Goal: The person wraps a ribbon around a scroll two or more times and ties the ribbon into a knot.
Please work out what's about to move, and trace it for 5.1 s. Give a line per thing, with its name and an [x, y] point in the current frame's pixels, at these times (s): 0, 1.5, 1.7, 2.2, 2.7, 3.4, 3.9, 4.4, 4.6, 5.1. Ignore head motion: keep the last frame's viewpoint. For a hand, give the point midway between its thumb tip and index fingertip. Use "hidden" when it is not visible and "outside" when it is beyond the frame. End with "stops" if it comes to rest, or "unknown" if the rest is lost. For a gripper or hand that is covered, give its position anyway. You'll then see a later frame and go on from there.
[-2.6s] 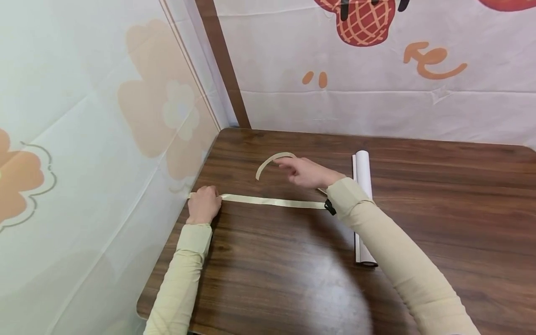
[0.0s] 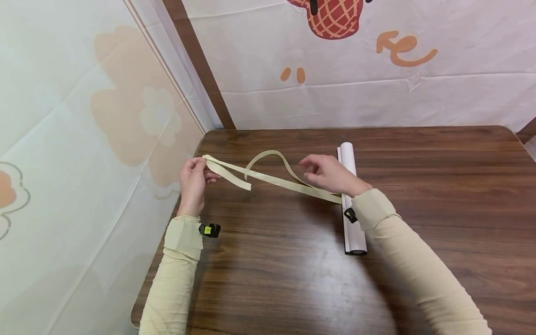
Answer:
cream satin ribbon: [297, 187] [320, 188] [331, 189] [343, 189] [345, 188] stops
left hand: [194, 159] [236, 169] [241, 171] [242, 177] [230, 181] [227, 185] [225, 185] [219, 187] [216, 188] [213, 189]
right hand: [291, 170] [322, 140] [336, 136] [365, 137] [382, 145] [391, 173] [417, 172] [434, 168] [442, 168] [462, 168]

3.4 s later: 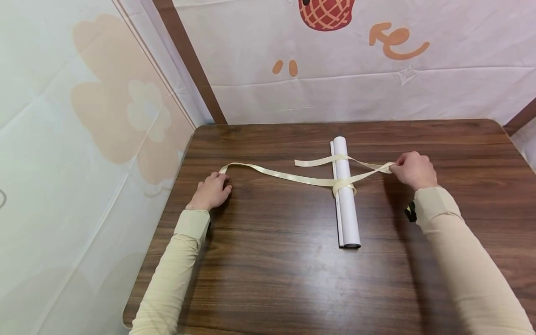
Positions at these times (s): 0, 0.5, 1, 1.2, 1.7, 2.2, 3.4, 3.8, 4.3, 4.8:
left hand: [218, 181] [217, 181] [210, 184] [208, 185] [205, 186] [209, 184] [242, 173] [268, 175] [305, 182] [323, 180]
right hand: [384, 167] [409, 166] [426, 162] [434, 162] [453, 162] [433, 168] [401, 171] [383, 170] [373, 177] [374, 173]

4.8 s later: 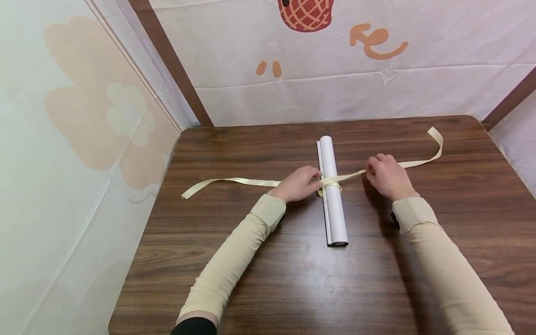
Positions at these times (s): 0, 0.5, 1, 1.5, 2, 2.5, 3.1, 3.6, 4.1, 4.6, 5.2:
right hand: [359, 172] [356, 169] [341, 171] [333, 173] [325, 177] [324, 174] [320, 183] [324, 182] [332, 179] [342, 178] [353, 166]

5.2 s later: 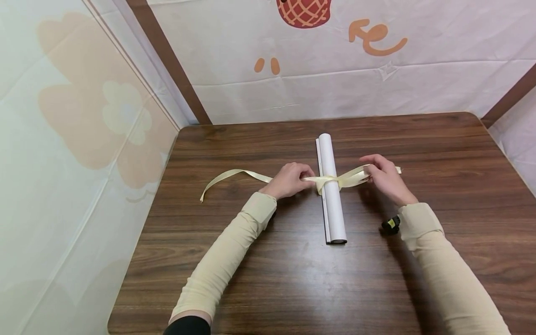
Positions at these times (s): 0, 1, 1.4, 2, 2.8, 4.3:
left hand: [303, 181] [284, 181] [272, 177] [255, 174] [233, 172] [209, 186]
right hand: [352, 164] [369, 169] [386, 168] [393, 161] [408, 157] [420, 184]

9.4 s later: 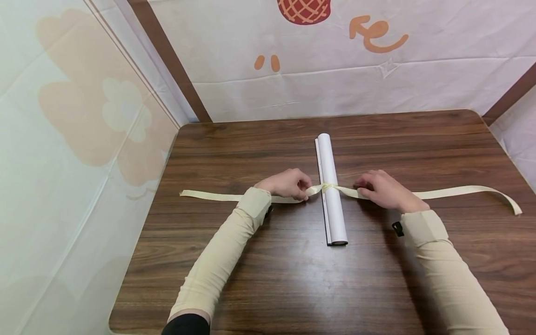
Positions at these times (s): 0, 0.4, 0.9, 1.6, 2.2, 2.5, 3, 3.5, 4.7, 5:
left hand: [296, 198] [306, 190] [314, 182] [317, 178] [316, 174] [314, 175] [314, 175] stops
right hand: [346, 187] [346, 189] [345, 191] [346, 196] [346, 193] [349, 187] [345, 181] [336, 176] [314, 182] [314, 183]

